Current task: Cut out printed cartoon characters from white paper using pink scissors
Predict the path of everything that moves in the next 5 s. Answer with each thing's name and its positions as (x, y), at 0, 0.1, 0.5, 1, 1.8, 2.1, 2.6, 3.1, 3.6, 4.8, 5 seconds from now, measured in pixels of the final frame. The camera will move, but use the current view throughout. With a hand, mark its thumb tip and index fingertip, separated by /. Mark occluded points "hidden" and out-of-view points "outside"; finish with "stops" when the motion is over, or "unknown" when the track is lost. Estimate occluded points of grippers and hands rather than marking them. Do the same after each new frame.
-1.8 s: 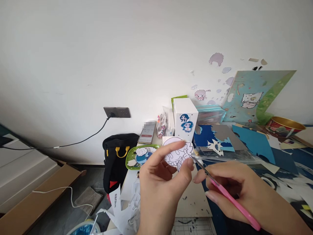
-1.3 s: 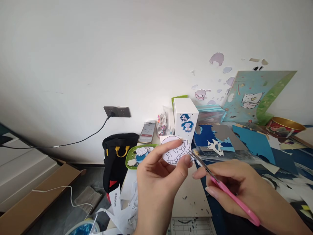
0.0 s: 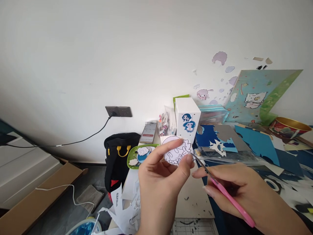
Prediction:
pink-handled scissors: (220, 187) (219, 186) (227, 184) (224, 187) (226, 187) (226, 186) (224, 184) (248, 179) (232, 218) (222, 215) (225, 219)
white paper cartoon character cutout: (178, 151) (178, 152) (179, 152) (179, 152) (178, 153) (178, 153) (179, 152) (175, 151) (193, 163) (133, 220) (134, 217)
left hand: (192, 153)/(181, 143) (192, 153)/(181, 142) (196, 154)/(185, 142) (194, 152)/(186, 144) (190, 151)/(185, 146) (191, 153)/(186, 147) (190, 152)/(184, 146) (185, 151)/(178, 144) (204, 162)/(201, 152) (142, 210)/(138, 200) (143, 208)/(138, 198)
right hand: (204, 189)/(191, 182) (203, 186)/(192, 184) (211, 192)/(203, 181) (207, 190)/(196, 185) (207, 189)/(199, 186) (207, 188)/(200, 187) (205, 186)/(200, 190) (220, 177)/(221, 175) outside/(215, 219) (215, 216)/(209, 203) (218, 222)/(210, 205)

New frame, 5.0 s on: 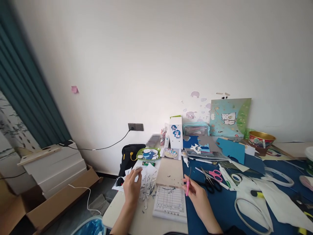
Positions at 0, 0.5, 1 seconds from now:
pink-handled scissors: (188, 185) (193, 186) (189, 163)
white paper cartoon character cutout: (137, 175) (139, 172) (156, 139)
left hand: (142, 172)/(140, 166) (142, 170)/(141, 168) (157, 141)/(158, 140)
right hand: (183, 184)/(181, 178) (188, 186)/(187, 186) (184, 170)/(179, 168)

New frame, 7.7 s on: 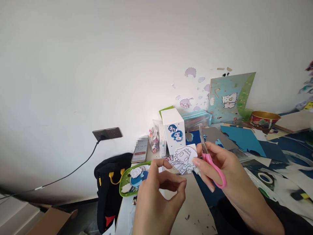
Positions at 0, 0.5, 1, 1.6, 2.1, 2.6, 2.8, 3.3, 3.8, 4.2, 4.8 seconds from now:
pink-handled scissors: (208, 158) (214, 165) (208, 176) (208, 172) (204, 171) (203, 170) (215, 159) (203, 175) (208, 167) (224, 154) (200, 167)
white paper cartoon character cutout: (184, 160) (186, 167) (176, 187) (179, 183) (176, 182) (172, 181) (166, 178) (162, 180) (162, 180) (167, 181) (174, 179)
left hand: (183, 181)/(173, 170) (190, 187)/(182, 180) (182, 198)/(180, 199) (195, 200)/(185, 181) (189, 191)/(180, 176) (189, 185)/(182, 179) (185, 181)/(174, 170) (181, 180)/(172, 172) (179, 179)/(171, 173) (165, 169)/(173, 177) (165, 166)/(177, 173)
right hand: (188, 161)/(197, 160) (190, 169)/(201, 167) (182, 173)/(190, 176) (183, 170)/(192, 173) (180, 172)/(188, 173) (182, 178)/(189, 172) (197, 175)/(195, 161) (192, 192)/(184, 171) (197, 179)/(199, 180) (205, 157)/(205, 174) (179, 179)/(191, 184)

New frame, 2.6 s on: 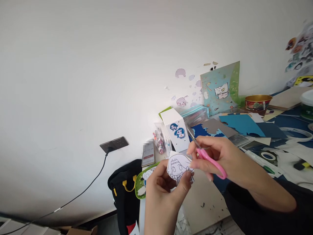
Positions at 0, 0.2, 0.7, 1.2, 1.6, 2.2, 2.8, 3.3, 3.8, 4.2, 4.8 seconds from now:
pink-handled scissors: (204, 154) (213, 144) (206, 159) (210, 153) (220, 138) (202, 153) (199, 152) (194, 154) (194, 166) (200, 156) (202, 156)
white paper cartoon character cutout: (180, 168) (174, 167) (172, 169) (172, 170) (176, 170) (182, 167) (178, 165) (173, 165) (175, 174) (178, 173) (179, 172)
left hand: (194, 167)/(188, 165) (190, 165)/(180, 160) (187, 165)/(179, 161) (185, 166)/(179, 163) (173, 160)/(180, 166) (172, 157)/(184, 161) (188, 164)/(184, 162) (181, 162)/(178, 160) (179, 165)/(180, 171) (185, 166)/(180, 170) (184, 162)/(187, 171)
right hand: (188, 164)/(192, 158) (200, 159)/(197, 150) (199, 175)/(190, 161) (202, 165)/(205, 166) (205, 144)/(208, 158) (185, 165)/(197, 169) (184, 163)/(192, 166) (196, 161)/(180, 150) (188, 177)/(185, 172) (190, 167)/(191, 164) (189, 166)/(196, 164)

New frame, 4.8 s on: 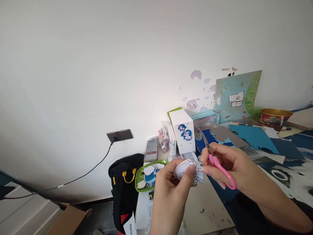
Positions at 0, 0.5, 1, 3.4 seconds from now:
pink-handled scissors: (214, 161) (211, 178) (205, 187) (207, 193)
white paper cartoon character cutout: (188, 172) (180, 173) (171, 175) (171, 181)
left hand: (195, 163)/(196, 172) (185, 162)/(186, 171) (171, 161)/(173, 172) (173, 166)/(172, 172)
right hand: (199, 168)/(206, 167) (204, 194)/(204, 193) (185, 200)/(184, 191) (193, 199)/(204, 208)

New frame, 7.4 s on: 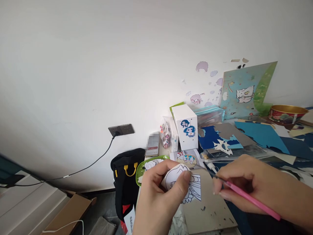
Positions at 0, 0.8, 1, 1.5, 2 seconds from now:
pink-handled scissors: (228, 186) (220, 164) (221, 162) (222, 191) (221, 196)
white paper cartoon character cutout: (183, 183) (190, 168) (190, 164) (171, 161) (164, 160)
left hand: (190, 170)/(188, 181) (200, 168)/(203, 182) (203, 168)/(206, 182) (187, 162)/(188, 172) (179, 161)/(182, 171)

